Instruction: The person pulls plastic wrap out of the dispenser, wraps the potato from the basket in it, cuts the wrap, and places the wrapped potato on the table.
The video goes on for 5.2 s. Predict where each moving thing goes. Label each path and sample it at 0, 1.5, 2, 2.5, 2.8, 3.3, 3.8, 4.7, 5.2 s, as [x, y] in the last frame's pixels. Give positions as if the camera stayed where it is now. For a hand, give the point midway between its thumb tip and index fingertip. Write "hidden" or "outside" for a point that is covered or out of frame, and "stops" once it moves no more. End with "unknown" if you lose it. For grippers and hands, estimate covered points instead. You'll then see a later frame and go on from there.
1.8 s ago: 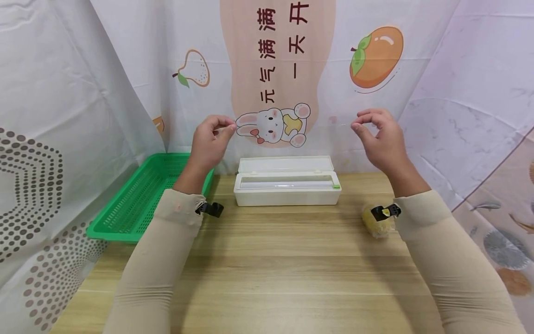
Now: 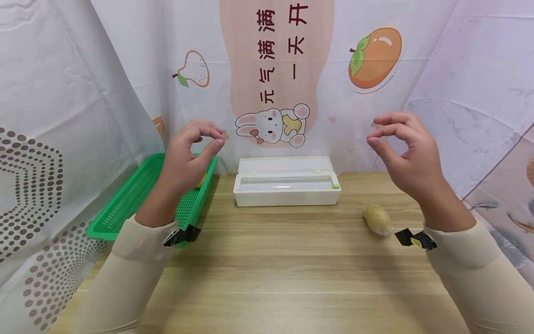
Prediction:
clear plastic wrap sheet: [292, 160] [293, 221] [292, 231] [291, 240] stops
left hand: [218, 140] [220, 260] [225, 282] [233, 292] [235, 295] [237, 295] [238, 290] stops
right hand: [371, 139] [375, 256] [366, 281] [356, 292] [354, 293] [350, 290] [346, 288] [331, 263] [333, 261]

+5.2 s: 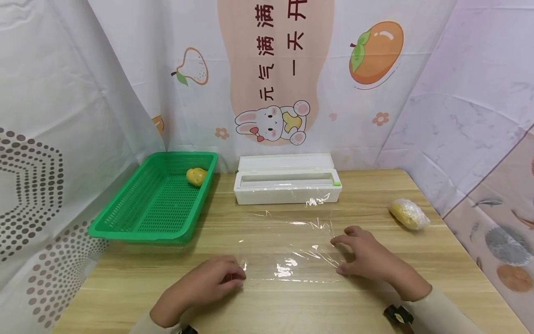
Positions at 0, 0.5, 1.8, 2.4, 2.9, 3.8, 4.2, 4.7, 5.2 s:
yellow potato: [196, 176] [196, 176] [196, 176] [196, 176] [196, 176] [198, 178] [194, 176] [191, 165] [189, 144]
left hand: [240, 287] [237, 271] [194, 165] [188, 162] [190, 171] [188, 177] [186, 176] [182, 165] [178, 142]

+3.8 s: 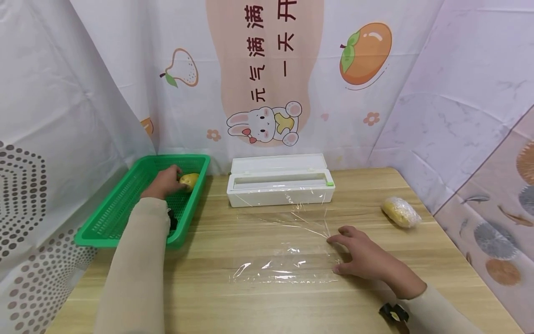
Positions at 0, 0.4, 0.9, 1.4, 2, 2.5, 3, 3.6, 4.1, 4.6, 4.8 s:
yellow potato: [189, 181] [185, 179] [181, 168] [179, 146] [185, 139] [213, 163] [244, 195] [279, 226] [285, 242] stops
left hand: [180, 180] [177, 179] [173, 168] [168, 145] [173, 139] [199, 164] [232, 197] [268, 227] [276, 241] stops

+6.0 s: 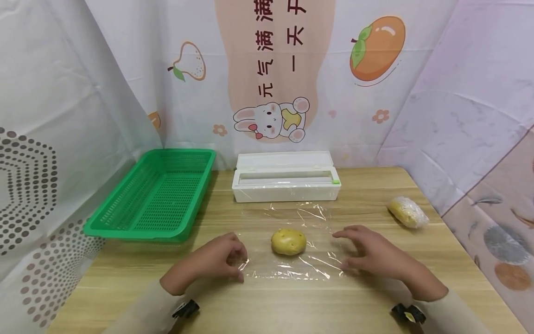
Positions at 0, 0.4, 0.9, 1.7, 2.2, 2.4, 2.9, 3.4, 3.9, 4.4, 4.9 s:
yellow potato: [289, 242] [289, 242] [289, 242] [289, 242] [289, 242] [289, 242] [288, 238] [288, 232] stops
clear plastic wrap sheet: [289, 235] [288, 233] [287, 230] [288, 227] [288, 222] [288, 221] [287, 219] stops
left hand: [242, 272] [236, 282] [231, 278] [232, 261] [231, 248] [233, 242] [234, 232] [238, 228] [242, 232] stops
right hand: [337, 253] [340, 284] [340, 276] [343, 265] [343, 249] [341, 245] [337, 236] [332, 233] [327, 235] stops

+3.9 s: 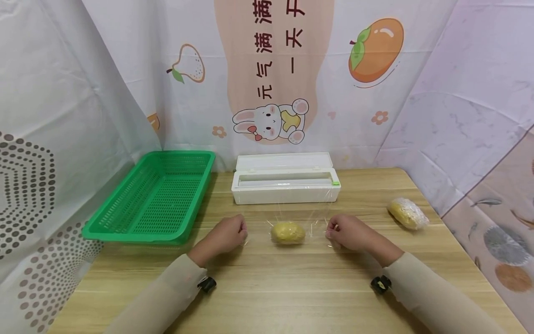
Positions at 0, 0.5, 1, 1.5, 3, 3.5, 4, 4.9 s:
yellow potato: [288, 233] [288, 233] [288, 233] [288, 232] [290, 248] stops
left hand: [242, 234] [243, 237] [244, 236] [247, 238] [244, 239] [255, 255] [276, 265] [277, 261]
right hand: [328, 237] [330, 236] [327, 236] [327, 237] [329, 241] [327, 245] [302, 269] [297, 256]

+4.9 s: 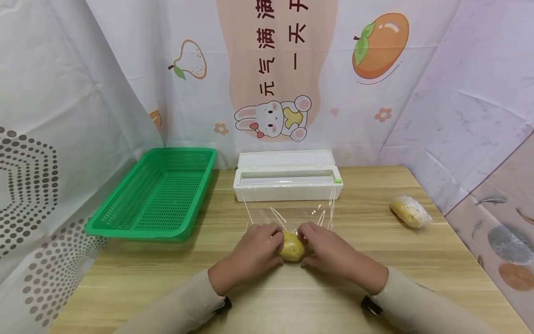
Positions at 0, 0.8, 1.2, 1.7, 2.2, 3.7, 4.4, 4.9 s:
yellow potato: [291, 247] [289, 239] [290, 235] [290, 230] [290, 229] [288, 217] stops
clear plastic wrap sheet: [290, 220] [289, 215] [289, 213] [289, 211] [289, 210] [289, 206] [290, 208] [294, 209]
left hand: [278, 259] [279, 243] [280, 236] [283, 238] [282, 232] [277, 214] [279, 216] [282, 211]
right hand: [299, 254] [297, 241] [297, 240] [297, 238] [296, 231] [292, 222] [299, 214] [333, 180]

